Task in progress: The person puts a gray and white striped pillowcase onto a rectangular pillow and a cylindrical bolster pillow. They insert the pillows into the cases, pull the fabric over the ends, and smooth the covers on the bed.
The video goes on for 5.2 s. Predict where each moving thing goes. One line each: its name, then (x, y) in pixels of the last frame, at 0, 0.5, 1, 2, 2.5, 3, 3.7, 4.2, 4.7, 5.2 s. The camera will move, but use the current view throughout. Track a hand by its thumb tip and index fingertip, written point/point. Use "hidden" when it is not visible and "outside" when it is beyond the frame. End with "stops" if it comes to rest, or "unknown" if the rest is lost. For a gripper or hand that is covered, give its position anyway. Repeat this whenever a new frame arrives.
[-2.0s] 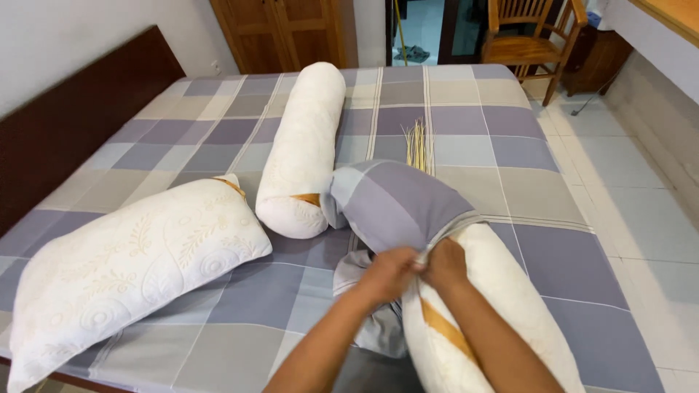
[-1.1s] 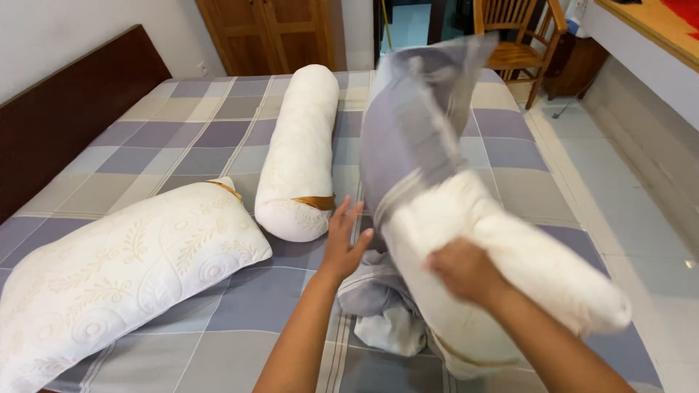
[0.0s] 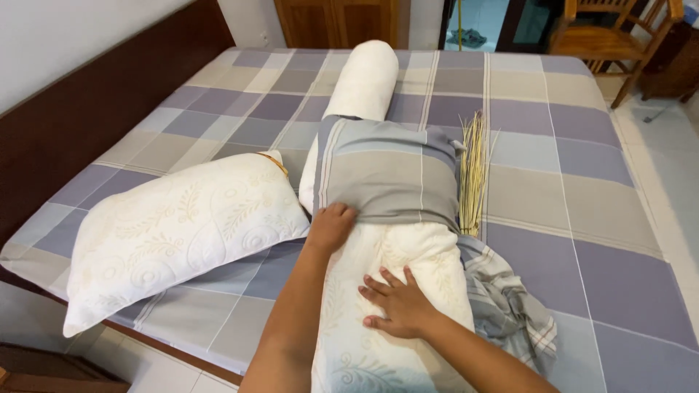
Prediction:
white rectangular pillow with gold ribbon: (391, 273) (383, 295) (392, 294) (382, 304) (513, 298) (569, 304) (614, 280) (603, 300) (600, 369) (574, 359)
gray and purple plaid pillowcase: (388, 175) (369, 196) (379, 180) (380, 198) (463, 164) (560, 189) (571, 187) (542, 206) (466, 276) (467, 279)
left hand: (352, 223)/(356, 214) (338, 276)/(329, 276) (359, 254)/(363, 241) (318, 270)/(314, 252) (478, 257)/(488, 227) (480, 268)/(479, 241) (541, 262)/(534, 256) (536, 291)/(527, 291) outside/(508, 391) (381, 263)/(375, 265)
right hand: (366, 324)/(363, 290) (462, 226)/(469, 226) (429, 246)/(437, 228) (410, 285)/(431, 253) (530, 290)/(549, 239) outside (565, 251)/(580, 225) (585, 270)/(609, 229) (562, 308)/(530, 273) (479, 303)/(464, 273)

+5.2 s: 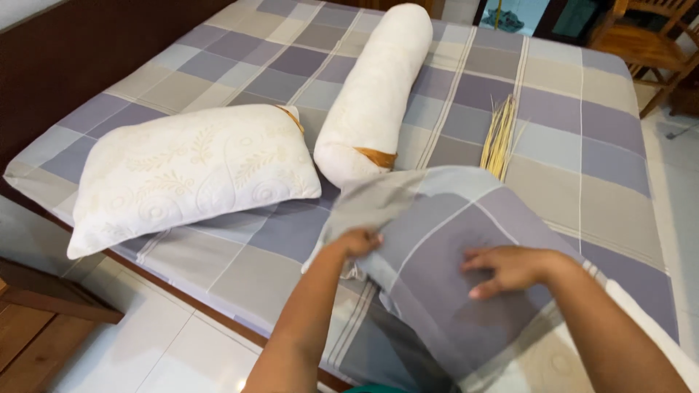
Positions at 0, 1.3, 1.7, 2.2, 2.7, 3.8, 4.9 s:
white rectangular pillow with gold ribbon: (552, 355) (605, 306) (599, 288) (504, 283) (514, 287) (504, 285) (541, 286)
gray and purple plaid pillowcase: (464, 267) (466, 273) (466, 266) (467, 267) (479, 265) (468, 264) (509, 252)
left hand: (383, 240)/(377, 241) (362, 285)/(364, 286) (369, 286)/(364, 286) (379, 296)/(376, 294) (392, 321)/(393, 319) (387, 292)/(385, 283) (416, 307)/(398, 257)
right hand: (473, 290)/(463, 260) (434, 245)/(433, 243) (416, 269)/(416, 262) (400, 263)/(402, 261) (403, 269)/(392, 251) (420, 238)/(420, 233) (527, 191)/(533, 171)

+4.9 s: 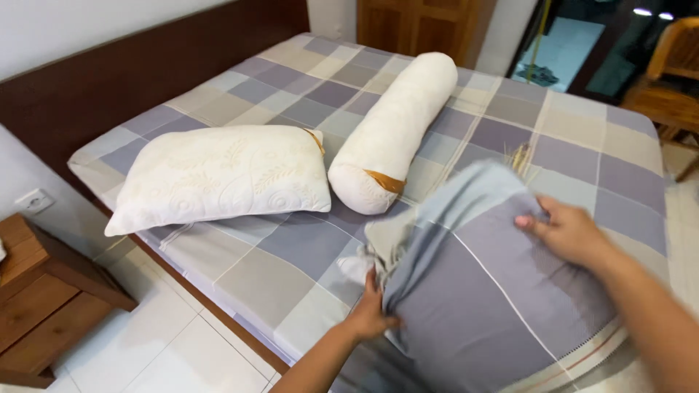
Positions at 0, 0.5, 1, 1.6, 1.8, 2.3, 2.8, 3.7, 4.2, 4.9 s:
white rectangular pillow with gold ribbon: (524, 317) (440, 326) (434, 321) (450, 319) (456, 318) (443, 323) (437, 314) (458, 314) (456, 322) (461, 324)
gray and purple plaid pillowcase: (497, 278) (421, 295) (423, 296) (438, 294) (444, 293) (424, 293) (425, 288) (446, 290) (443, 293) (453, 294)
left hand: (401, 323)/(391, 272) (349, 237)/(353, 221) (407, 241)/(409, 237) (410, 241)/(407, 238) (426, 254)/(425, 250) (369, 221)/(371, 222) (402, 213)/(400, 213) (424, 254)/(435, 252) (420, 236)/(419, 224) (432, 249)/(430, 245)
right hand: (515, 220)/(526, 202) (380, 273)/(375, 264) (413, 243)/(416, 237) (459, 238)/(461, 245) (438, 240)/(447, 234) (424, 218)/(425, 217) (440, 210)/(439, 211) (463, 236)/(448, 210) (473, 258)/(482, 261) (466, 245)/(471, 246)

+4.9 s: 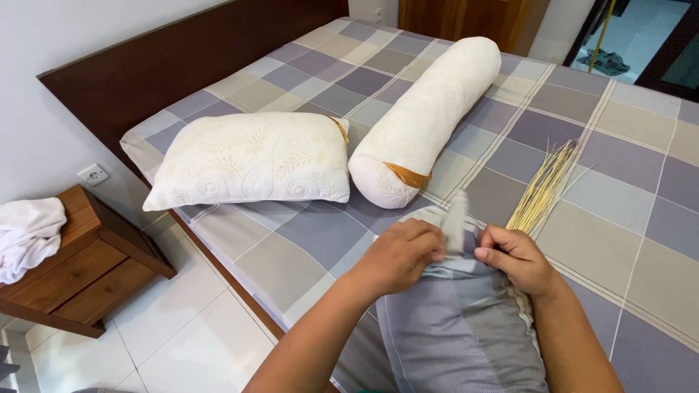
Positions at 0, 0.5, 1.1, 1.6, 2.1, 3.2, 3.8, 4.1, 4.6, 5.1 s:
white rectangular pillow with gold ribbon: (464, 338) (467, 340) (468, 348) (475, 349) (523, 341) (630, 385) (502, 362) (481, 337) (482, 316) (477, 328)
gray and purple plaid pillowcase: (459, 306) (462, 307) (457, 314) (463, 317) (507, 289) (540, 278) (468, 314) (454, 307) (454, 293) (449, 299)
left hand: (438, 258)/(436, 254) (429, 260)/(431, 238) (423, 269)/(432, 248) (398, 270)/(403, 252) (369, 269)/(371, 256) (455, 302)/(454, 305) (389, 271)/(387, 252) (359, 284)/(361, 282) (392, 342)/(390, 339) (355, 310)/(350, 303)
right hand: (479, 254)/(485, 256) (475, 258)/(480, 259) (465, 288)/(467, 276) (469, 274)/(459, 239) (578, 236)/(571, 216) (507, 290)/(501, 272) (482, 323)/(475, 308) (380, 294)/(370, 265) (371, 287)/(370, 284) (378, 326)/(365, 307)

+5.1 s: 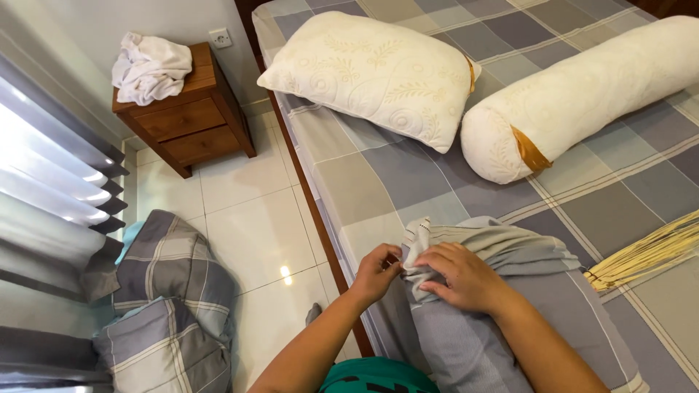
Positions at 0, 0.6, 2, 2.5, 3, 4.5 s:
white rectangular pillow with gold ribbon: (524, 349) (523, 351) (560, 384) outside outside outside
gray and purple plaid pillowcase: (508, 306) (506, 308) (526, 330) (511, 366) (466, 358) (476, 305)
left hand: (401, 266)/(399, 257) (400, 307)/(400, 302) (417, 277)/(424, 268) (479, 268)/(462, 270) (486, 263)/(483, 262) (473, 228)/(495, 216)
right hand: (422, 289)/(418, 265) (419, 290)/(415, 283) (480, 329)/(473, 307) (533, 377)/(533, 356) outside (513, 263)/(527, 278)

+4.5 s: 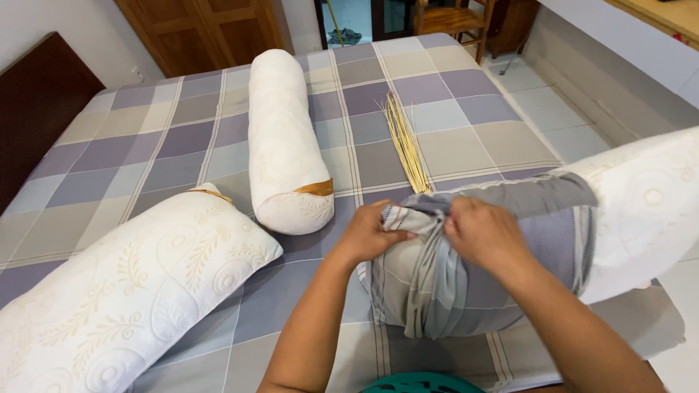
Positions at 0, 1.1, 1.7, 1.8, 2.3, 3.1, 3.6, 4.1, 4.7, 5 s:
white rectangular pillow with gold ribbon: (617, 224) (611, 211) (631, 205) (627, 197) (619, 183) (609, 168) (573, 180) (567, 184) (554, 205) (552, 224)
gray and purple plaid pillowcase: (481, 262) (488, 249) (491, 249) (491, 243) (475, 244) (463, 224) (448, 198) (438, 194) (502, 215) (498, 234)
left hand: (414, 237)/(404, 216) (404, 224)/(411, 220) (421, 212)/(418, 190) (439, 221)/(421, 190) (437, 232)/(416, 211) (364, 205)/(334, 190) (398, 265)/(399, 284) (389, 241)/(383, 258) (362, 257)/(351, 255) (376, 295)/(375, 289)
right hand: (448, 220)/(461, 216) (456, 222)/(466, 222) (455, 221)/(464, 217) (452, 209)/(462, 197) (517, 175)/(538, 168) (577, 200)/(589, 208) (518, 212)/(533, 219) (524, 208)/(524, 216) (678, 192)/(669, 206) (633, 197)/(647, 213)

